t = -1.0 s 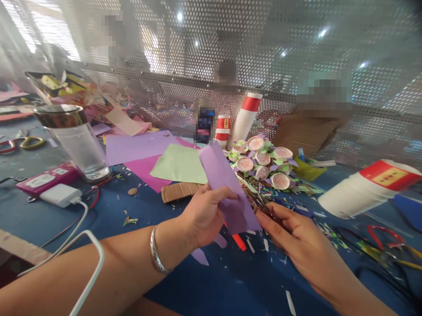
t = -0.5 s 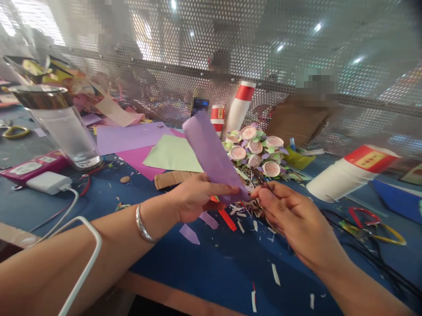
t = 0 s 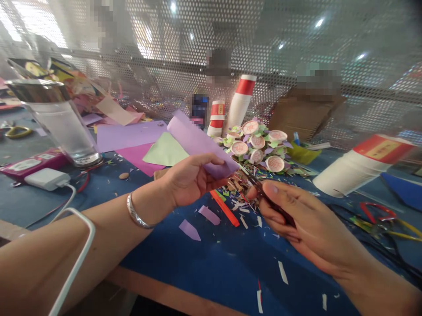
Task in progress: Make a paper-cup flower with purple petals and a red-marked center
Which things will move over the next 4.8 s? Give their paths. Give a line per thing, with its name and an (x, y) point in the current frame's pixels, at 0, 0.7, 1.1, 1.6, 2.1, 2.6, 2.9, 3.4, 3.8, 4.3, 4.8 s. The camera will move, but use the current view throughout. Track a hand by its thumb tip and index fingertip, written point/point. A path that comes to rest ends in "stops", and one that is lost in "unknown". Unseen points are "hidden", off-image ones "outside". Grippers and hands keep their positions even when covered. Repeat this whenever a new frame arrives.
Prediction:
folded purple paper sheet: (200, 146) (200, 145) (204, 146) (211, 152) (208, 151) (211, 148) (208, 144) (212, 151) stops
dark-handled scissors: (262, 191) (264, 193) (267, 193) (268, 192) (269, 193) (272, 193) (271, 194) (273, 194) (273, 194) (269, 196) (269, 196)
left hand: (222, 163)/(227, 162) (224, 164)/(226, 162) (228, 169)/(232, 167) (240, 178)/(243, 176) (242, 179)/(244, 176) (244, 180)/(248, 173) (247, 169)/(247, 172) (251, 177)/(250, 176) (252, 177)/(249, 177) (252, 182)/(249, 180) (255, 183)/(250, 183)
right hand: (263, 182)/(252, 202) (265, 180)/(255, 206) (268, 181)/(257, 205) (267, 180)/(258, 206) (269, 181)/(264, 208) (270, 179)/(268, 206) (270, 181)/(267, 207) (273, 183)/(265, 211) (275, 183)/(266, 213) (270, 186)/(267, 215) (268, 185)/(267, 213)

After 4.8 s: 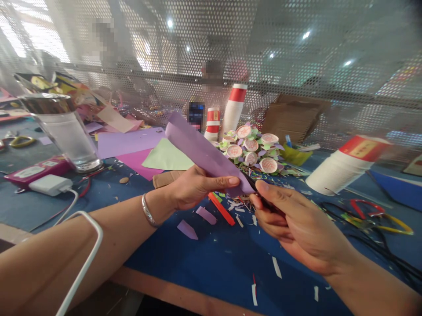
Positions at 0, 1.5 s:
folded purple paper sheet: (206, 155) (221, 164)
left hand: (244, 181)/(241, 181) (237, 174)/(233, 172)
right hand: (256, 182)/(257, 209) (240, 197)/(247, 198)

